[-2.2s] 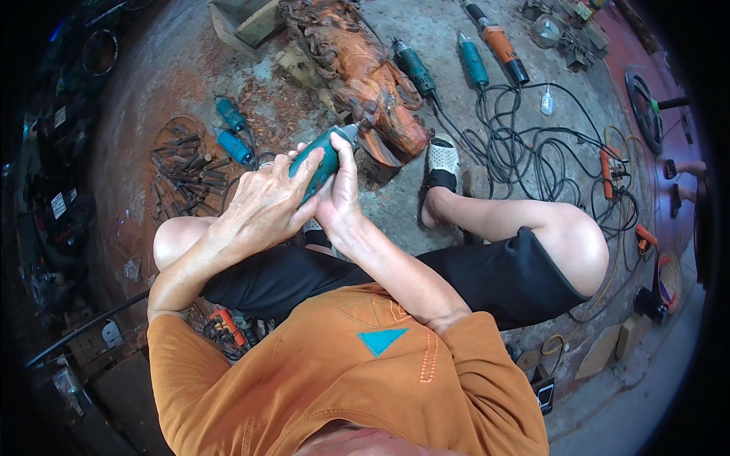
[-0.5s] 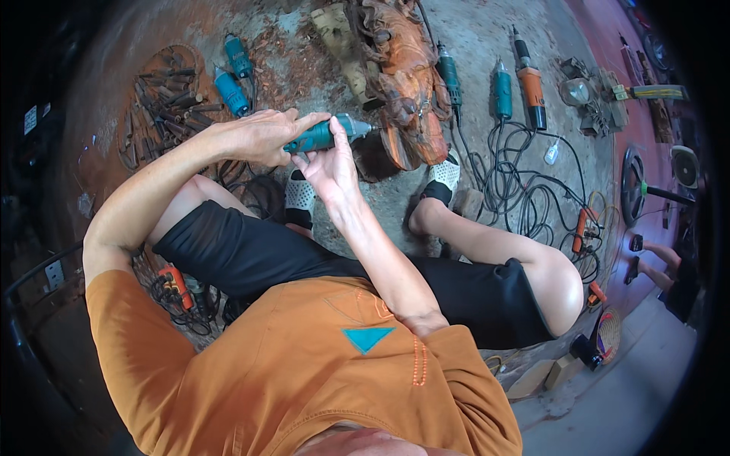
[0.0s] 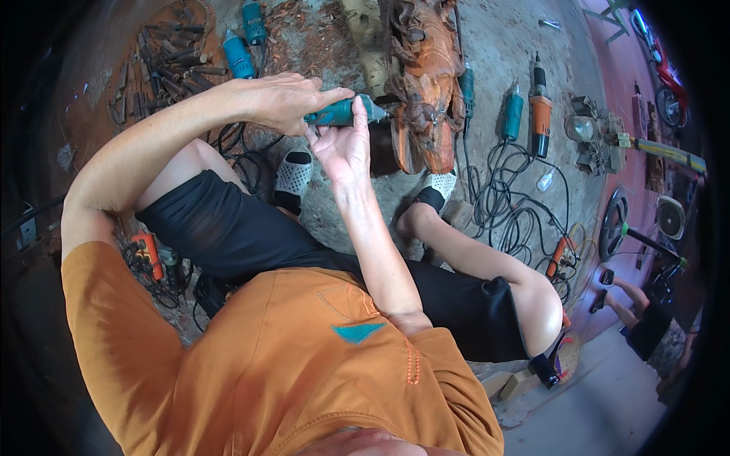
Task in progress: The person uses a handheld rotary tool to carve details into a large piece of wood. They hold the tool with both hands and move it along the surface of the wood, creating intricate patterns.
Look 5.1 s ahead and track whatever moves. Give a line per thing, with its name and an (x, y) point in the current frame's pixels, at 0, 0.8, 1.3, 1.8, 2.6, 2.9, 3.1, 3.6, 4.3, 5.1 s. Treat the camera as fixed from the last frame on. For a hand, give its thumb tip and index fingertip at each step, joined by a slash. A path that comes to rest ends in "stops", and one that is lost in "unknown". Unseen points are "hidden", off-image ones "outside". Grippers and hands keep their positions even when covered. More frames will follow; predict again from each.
teal rotary carving tool: (338, 113) (351, 108) (356, 110) (357, 109) (355, 111) (354, 112) stops
left hand: (292, 123)/(350, 93) (313, 114)/(355, 87) (320, 114)/(364, 88) (323, 113)/(364, 85) (321, 116)/(364, 88) (320, 116)/(365, 91) (318, 116)/(361, 90) stops
right hand: (362, 98)/(338, 93) (372, 91)/(345, 86) (377, 93)/(348, 88) (378, 91)/(352, 86) (377, 94)/(348, 89) (377, 96)/(349, 90) (375, 94)/(348, 88) (374, 96)/(347, 90) stops

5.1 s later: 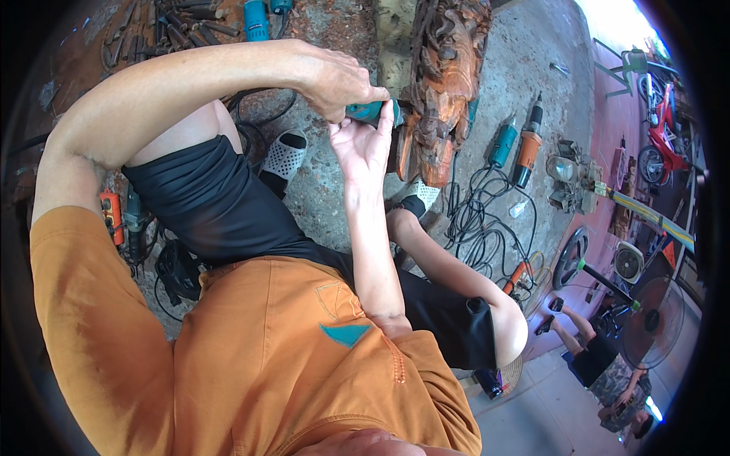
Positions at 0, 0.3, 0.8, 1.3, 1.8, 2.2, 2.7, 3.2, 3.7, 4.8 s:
teal rotary carving tool: (366, 111) (367, 108) (364, 114) (365, 112) (353, 112) (344, 108) (343, 105) (349, 113) (346, 121) (350, 108)
left hand: (333, 109)/(386, 93) (333, 110)/(382, 89) (329, 118)/(378, 96) (327, 122)/(381, 94) (311, 111)/(376, 93) (311, 109)/(376, 95) (316, 109)/(378, 94) (308, 117)/(367, 97) (308, 122)/(370, 107) (314, 115)/(369, 96)
right hand: (393, 102)/(363, 87) (393, 98)/(365, 85) (390, 105)/(360, 91) (391, 103)/(359, 88) (378, 109)/(355, 92) (367, 104)/(346, 89) (363, 99)/(344, 85) (374, 106)/(350, 93) (372, 116)/(351, 104) (378, 104)/(355, 92)

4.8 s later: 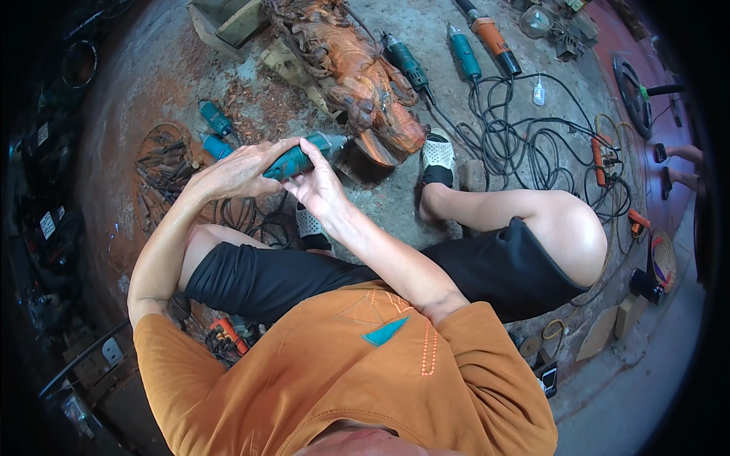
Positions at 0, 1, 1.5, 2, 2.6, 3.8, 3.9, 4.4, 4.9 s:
teal rotary carving tool: (294, 160) (298, 156) (301, 161) (300, 151) (304, 156) (305, 164) (307, 166) (311, 172) (308, 164)
left hand: (271, 187)/(296, 141) (278, 181)/(301, 134) (281, 188)/(305, 142) (279, 177)/(303, 130) (284, 184)/(307, 137) (284, 189)/(309, 143) (285, 194)/(313, 146) (285, 198)/(314, 152) (290, 194)/(312, 144)
right hand: (306, 140)/(295, 144) (311, 135)/(299, 139) (314, 141)/(301, 145) (312, 129)/(300, 135) (319, 134)/(304, 139) (321, 142)/(305, 147) (323, 146)/(306, 150) (326, 153)/(311, 157) (322, 143)/(307, 147)

